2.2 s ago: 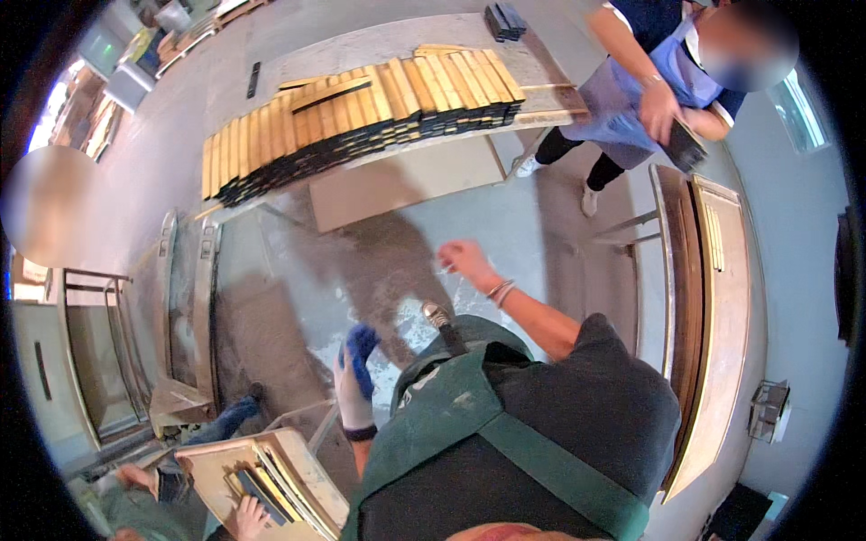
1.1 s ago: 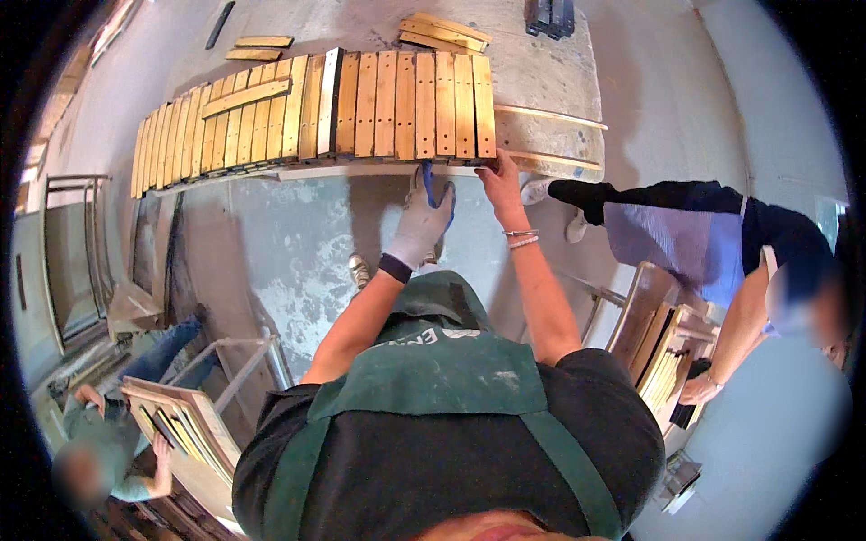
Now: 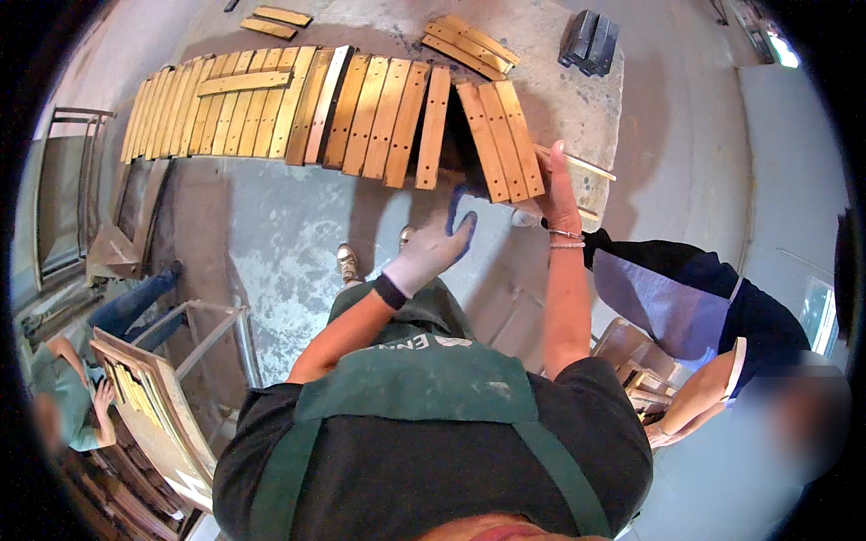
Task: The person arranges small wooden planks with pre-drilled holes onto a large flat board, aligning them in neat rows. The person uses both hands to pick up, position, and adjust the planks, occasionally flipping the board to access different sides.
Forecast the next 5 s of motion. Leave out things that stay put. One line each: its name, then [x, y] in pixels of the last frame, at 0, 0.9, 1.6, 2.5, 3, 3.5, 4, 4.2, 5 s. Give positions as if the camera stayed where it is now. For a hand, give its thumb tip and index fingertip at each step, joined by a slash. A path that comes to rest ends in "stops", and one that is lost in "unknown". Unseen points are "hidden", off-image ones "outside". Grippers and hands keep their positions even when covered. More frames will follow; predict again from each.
thick stack of wooden planks: [499, 141] [523, 168] [266, 399] [197, 528] [207, 529] [191, 520] stops
left hand: [471, 223]/[461, 188] [517, 192]/[500, 150] [280, 385]/[262, 334] [203, 516]/[196, 506] [208, 517]/[207, 508] [194, 495]/[194, 509] [196, 491]/[195, 498] [196, 494]/[195, 498] [198, 499]/[197, 502]
right hand: [557, 142]/[516, 143] [566, 175]/[538, 161] [321, 351]/[302, 319] [186, 509]/[194, 505] [197, 512]/[203, 504] [181, 507]/[184, 500] [194, 505]/[179, 508] stops

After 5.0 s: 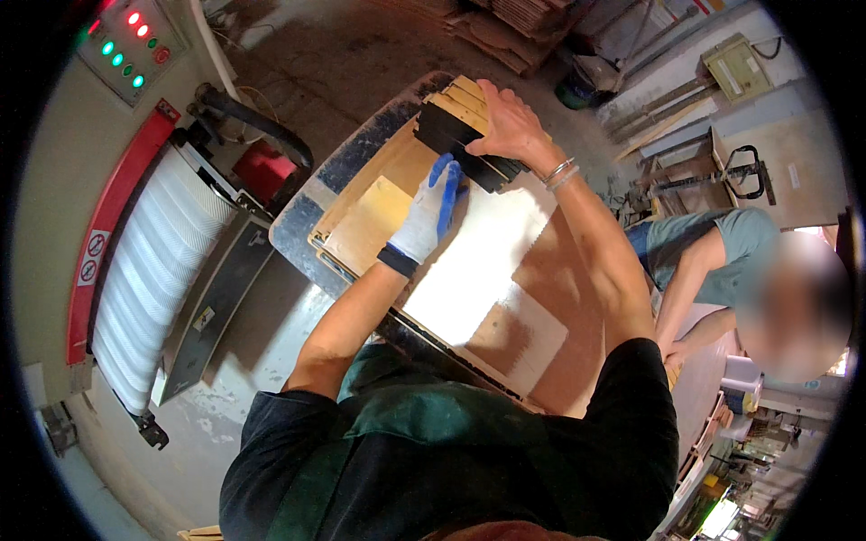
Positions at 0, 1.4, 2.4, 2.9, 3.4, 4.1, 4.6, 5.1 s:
short stack of wooden planks: hidden [480, 143] [443, 211] [408, 251] [403, 243] [402, 266] stops
short stack of wooden planks: hidden [557, 219] [560, 223] [537, 270] [539, 278] [523, 296] [523, 296] hidden
left hand: [463, 190]/[459, 172] [444, 155]/[492, 111] [417, 224]/[457, 177] [388, 276]/[423, 220] [377, 265]/[415, 210] [381, 288]/[417, 228] stops
right hand: [473, 150]/[483, 81] [546, 242]/[566, 199] [550, 239]/[572, 197] [522, 293]/[551, 250] [516, 298]/[549, 253] [477, 168]/[503, 130] [480, 200]/[495, 153] [476, 363]/[498, 322]

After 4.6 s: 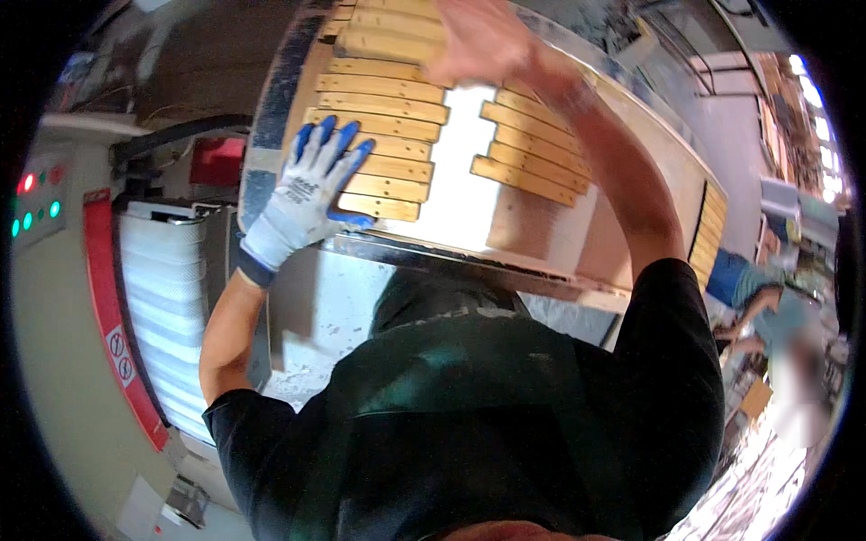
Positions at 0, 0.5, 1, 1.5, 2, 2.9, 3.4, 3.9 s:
left hand: [365, 215]/[368, 139] [364, 215]/[368, 138] [368, 217]/[370, 139] [367, 217]/[371, 139] [370, 214]/[368, 135] [598, 186]/[626, 152] [576, 134]/[597, 112] [569, 102]/[584, 66]
right hand: [436, 74]/[429, 16] [506, 255]/[515, 203] [546, 151]/[582, 127] [391, 52]/outside [524, 72]/[519, 6] [583, 278]/[596, 226] [596, 215]/[611, 163] [576, 238]/[596, 191]

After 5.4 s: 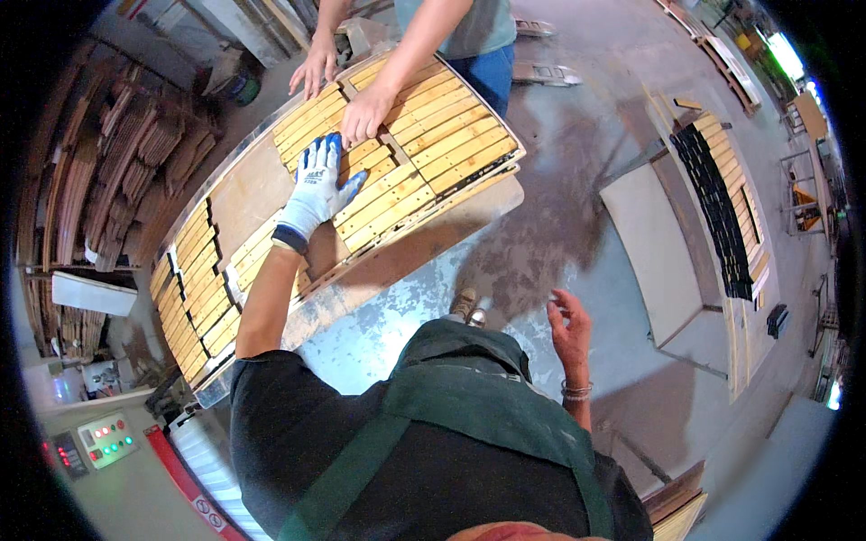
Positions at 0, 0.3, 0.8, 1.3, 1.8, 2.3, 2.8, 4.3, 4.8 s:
small bunch of wooden planks: hidden hidden hidden hidden [757, 292] [757, 292] [753, 287] [246, 218] [248, 209]
left hand: [362, 174]/[336, 137] [364, 178]/[334, 142] [335, 160]/[324, 136] [311, 152]/[296, 133] [442, 194]/[449, 161] [569, 223]/[575, 203] [615, 300]/[602, 279] [349, 363]/[329, 348] [317, 315]/[293, 296]
right hand: [551, 306]/[554, 291] [550, 301]/[554, 285] [545, 297]/[548, 281] [533, 300]/[534, 285] [600, 312]/[604, 302] [742, 316]/[764, 316] [741, 293]/[744, 291] [254, 221]/[246, 209] [270, 221]/[244, 191]

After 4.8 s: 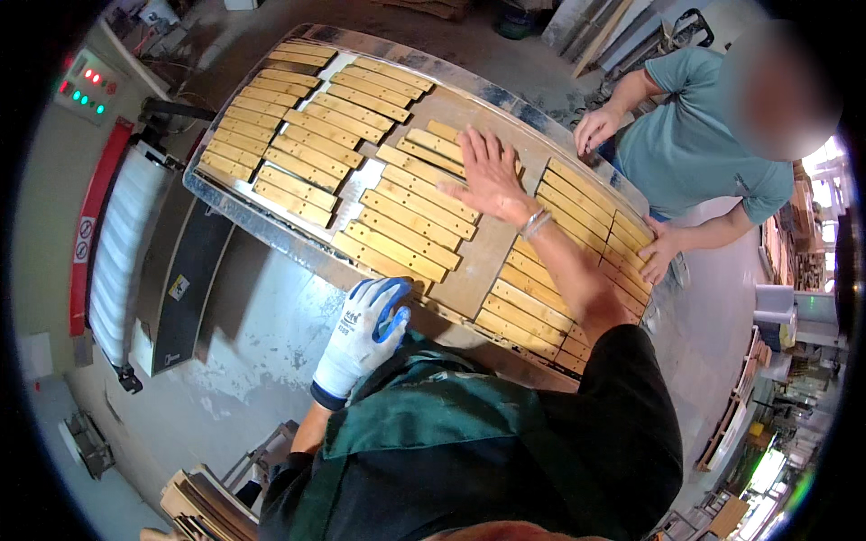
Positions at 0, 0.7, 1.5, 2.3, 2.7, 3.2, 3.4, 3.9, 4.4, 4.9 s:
small bunch of wooden planks: [451, 151] [481, 121] hidden hidden hidden hidden hidden hidden hidden hidden
single wooden plank: [622, 524] [622, 524] [622, 524] [622, 524] [612, 523] [681, 438] [616, 261] [475, 121] [474, 112] [487, 124]
left hand: [399, 320]/[403, 283] [439, 197]/[439, 150] [425, 196]/[431, 153] [628, 394]/[642, 377] [628, 407]/[644, 393] [592, 392]/[605, 366] [550, 367]/[563, 337] [328, 272]/[324, 239] [226, 159]/[218, 137] [242, 131]/[239, 104]
right hand: [446, 182]/[465, 133] [493, 137]/[490, 112] [450, 183]/[462, 149] [664, 517]/[665, 515] [609, 528]/[619, 524] [670, 450]/[677, 440] [621, 290]/[632, 268] [477, 137]/[481, 125] [451, 97]/[462, 87] [297, 76]/[318, 59]

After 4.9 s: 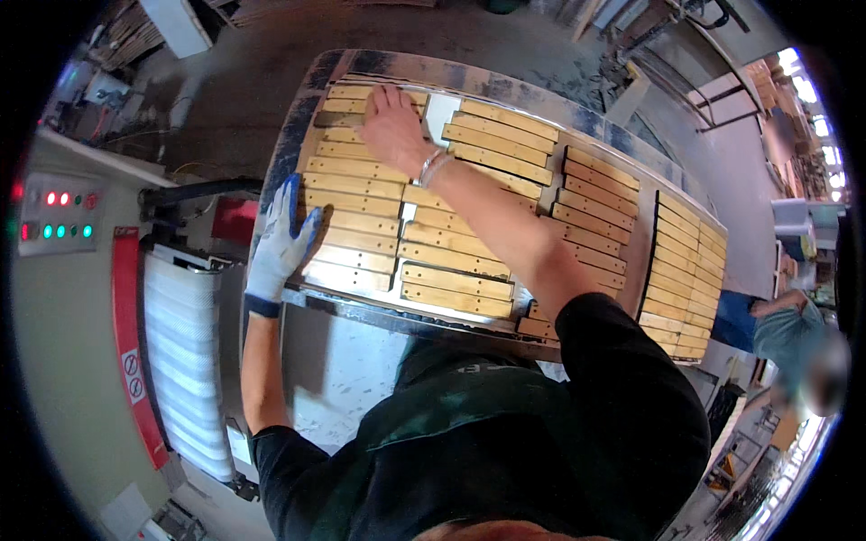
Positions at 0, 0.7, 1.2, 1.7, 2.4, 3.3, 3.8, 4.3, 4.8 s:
left hand: [317, 212]/[295, 177] [312, 227]/[294, 189] [326, 232]/[302, 183] [338, 236]/[321, 182] [370, 118]/[338, 90] [453, 466]/[439, 463] outside outside [655, 434]/[653, 432]
right hand: [361, 124]/[379, 96] [452, 136]/[488, 116] [324, 133]/[345, 93] [358, 134]/[375, 94] [515, 122]/[533, 92] [373, 181]/[365, 148] [415, 466]/[403, 465] [480, 487]/[476, 488] [658, 470]/[654, 460]

